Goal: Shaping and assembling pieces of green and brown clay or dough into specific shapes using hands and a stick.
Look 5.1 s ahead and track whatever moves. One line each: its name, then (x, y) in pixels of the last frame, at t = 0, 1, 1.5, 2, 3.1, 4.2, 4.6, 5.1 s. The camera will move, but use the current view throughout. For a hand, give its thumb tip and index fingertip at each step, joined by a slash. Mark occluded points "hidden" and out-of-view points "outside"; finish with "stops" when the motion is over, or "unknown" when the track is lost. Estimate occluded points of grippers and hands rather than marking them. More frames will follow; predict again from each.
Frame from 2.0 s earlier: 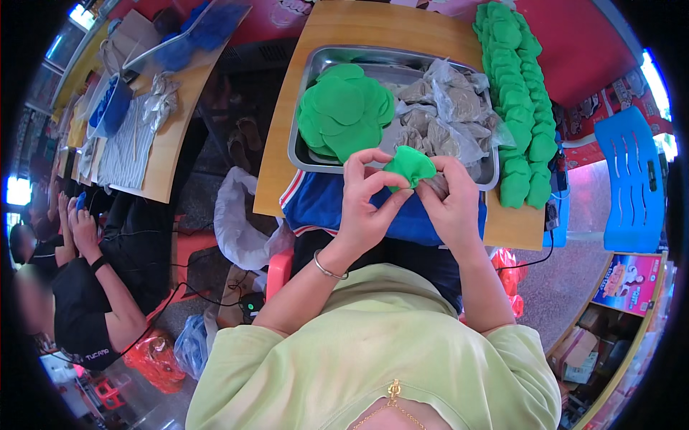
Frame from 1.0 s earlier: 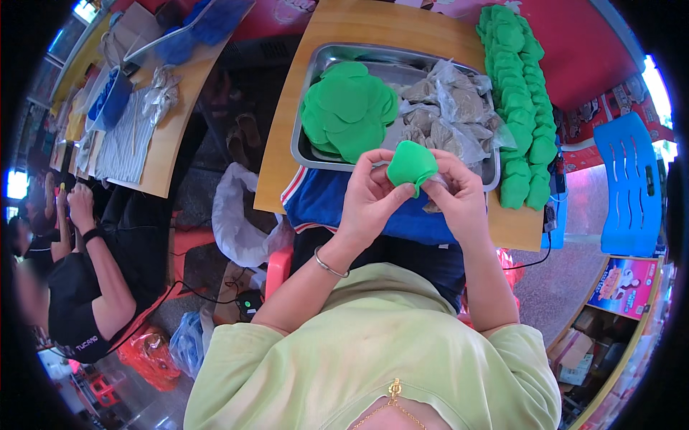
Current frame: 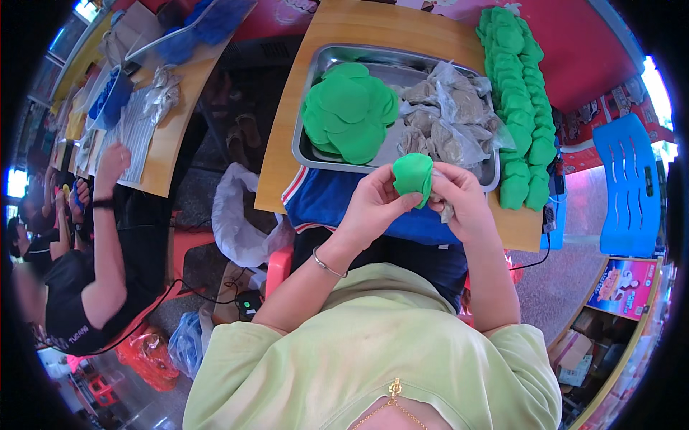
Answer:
green fabric pouch: (412, 174) (414, 190) (414, 192) (415, 195) (403, 179) (415, 187) (407, 187) (409, 185)
small brown filling packet: (441, 205) hidden hidden (444, 200) (436, 187) (440, 192) (440, 188) (441, 184)
left hand: (422, 193)/(419, 170) (410, 171)/(426, 163) (417, 178)/(433, 166) (420, 184)/(418, 176) (408, 173)/(415, 166) (414, 178)/(425, 168) (414, 184)/(420, 168) (419, 181)/(419, 163)
right hand: (428, 182)/(420, 171) (442, 196)/(436, 184) (437, 197)/(437, 187) (441, 199)/(442, 186) (441, 190)/(434, 178) (436, 191)/(437, 184) (430, 194)/(428, 187) (432, 178)/(441, 163)

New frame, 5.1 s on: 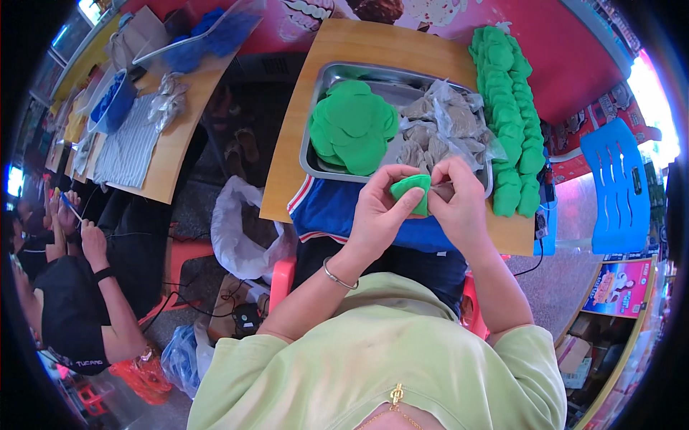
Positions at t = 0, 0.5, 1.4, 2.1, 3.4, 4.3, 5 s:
small brown filling packet: (441, 190) (438, 190) (426, 199) (437, 193) (432, 194) stops
left hand: (422, 187)/(421, 171) (421, 186)/(415, 177) (415, 182)/(411, 162) (427, 201)/(420, 163) (413, 196)/(403, 191) (402, 210)/(402, 206) (416, 206)/(411, 197)
right hand: (433, 185)/(441, 171) (431, 185)/(434, 173) (434, 209)/(432, 180) (434, 198)/(442, 178) (427, 191)/(438, 180) (432, 199)/(436, 183) (431, 198)/(437, 184)

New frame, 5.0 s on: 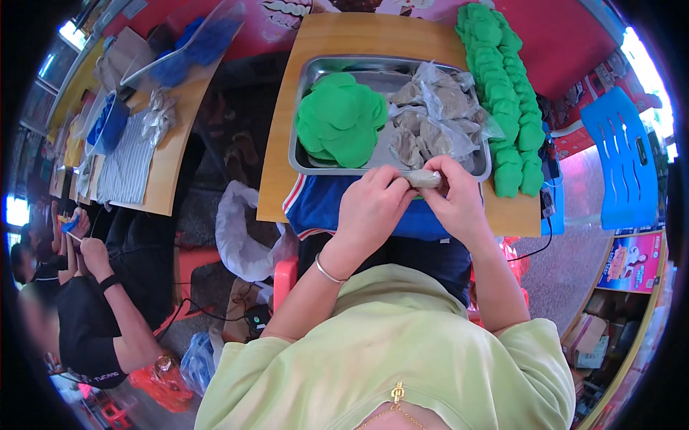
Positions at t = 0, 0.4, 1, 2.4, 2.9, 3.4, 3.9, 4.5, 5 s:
green fabric pouch: hidden hidden (415, 181) (410, 207) (411, 209) (376, 211) (367, 210) stops
small brown filling packet: (422, 178) (421, 180) (421, 190) (419, 212) (431, 200) (391, 216) (380, 215) (386, 208) (381, 225)
left hand: (410, 195)/(404, 185) (411, 200)/(406, 190) (407, 203)/(408, 195) (403, 203)/(404, 198) (404, 189)/(407, 186) (371, 203)/(378, 192) (362, 199)/(375, 197) (374, 204)/(374, 184) (376, 204)/(370, 185)
right hand: (425, 184)/(430, 170) (424, 192)/(425, 173) (430, 194)/(432, 178) (430, 215)/(423, 205) (434, 202)/(437, 190) (404, 218)/(401, 208) (383, 209)/(380, 193) (388, 207)/(390, 195) (388, 214)/(385, 196)

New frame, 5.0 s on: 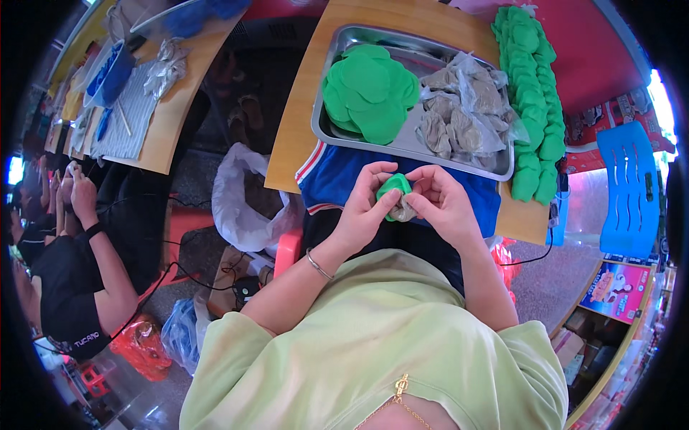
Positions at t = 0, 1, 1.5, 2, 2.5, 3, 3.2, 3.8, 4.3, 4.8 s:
green fabric pouch: (393, 188) (396, 189) (394, 182) (396, 184) (393, 181) (412, 181) (415, 179) (432, 176) (457, 170) (450, 166)
small brown filling packet: (402, 210) (394, 206) (387, 195) (387, 198) (381, 192) (403, 199) (405, 195) (425, 189) (452, 178) (444, 181)
left hand: (400, 187)/(394, 166) (402, 197)/(395, 173) (400, 195)/(391, 163) (402, 197)/(385, 161) (395, 188)/(385, 167) (415, 203)/(401, 178) (419, 198)/(403, 172) (434, 191)/(424, 154) (456, 186)/(448, 161) (447, 186)/(450, 177)
right hand: (411, 199)/(410, 180) (416, 204)/(414, 196) (409, 196)/(416, 184) (413, 202)/(416, 193) (413, 200)/(414, 190) (420, 208)/(424, 202) (426, 208)/(431, 202) (446, 190)/(451, 186) (468, 176)/(459, 175) (466, 180)/(472, 170)

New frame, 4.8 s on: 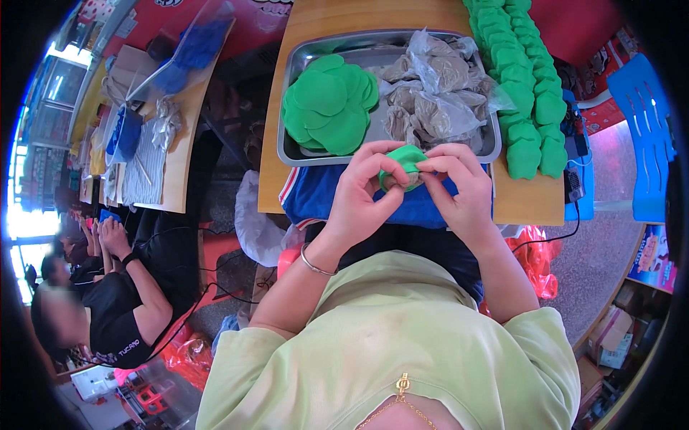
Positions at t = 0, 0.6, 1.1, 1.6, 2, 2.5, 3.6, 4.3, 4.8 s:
green fabric pouch: (405, 163) (404, 161) (400, 169) (412, 173) (414, 171) (414, 168) (419, 175) stops
small brown filling packet: (401, 181) hidden hidden hidden (420, 187) stops
left hand: (407, 185)/(405, 175) (413, 170)/(393, 143) (411, 172)/(394, 157) (416, 182)/(403, 178) (417, 181)/(398, 168) (404, 178)/(397, 174) (406, 194)/(397, 183) (401, 198)/(397, 191) (403, 191)/(398, 184)
right hand: (429, 173)/(429, 162) (425, 176)/(429, 168) (422, 183)/(428, 167) (424, 180)/(424, 159) (432, 172)/(430, 155) (417, 184)/(419, 154) (422, 175)/(435, 163) (417, 181)/(428, 164) (422, 182)/(434, 173)

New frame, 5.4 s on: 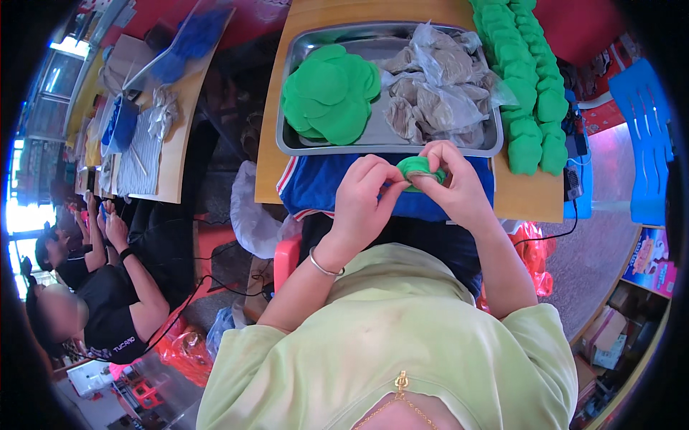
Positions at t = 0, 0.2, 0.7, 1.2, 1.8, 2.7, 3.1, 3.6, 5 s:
green fabric pouch: (418, 170) (416, 169) (410, 184) (398, 194) (406, 184) (409, 195) (396, 196) (390, 186) (365, 183)
small brown filling packet: (422, 176) (423, 180) (418, 194) (404, 193) (413, 179) hidden hidden hidden hidden
left hand: (402, 182)/(398, 177) (403, 188)/(399, 183) (405, 204)/(400, 199) (395, 197)/(387, 195) (399, 186)/(396, 187) (401, 196)/(395, 195) (388, 179)/(388, 182) (395, 197)/(390, 163) (369, 192)/(370, 173)
right hand: (418, 177)/(436, 167) (418, 177)/(429, 163) (419, 193)/(424, 176) (405, 198)/(403, 176) (412, 186)/(405, 165) (407, 194)/(404, 179) (407, 200)/(412, 185) (408, 198)/(416, 188) (399, 188)/(410, 179)

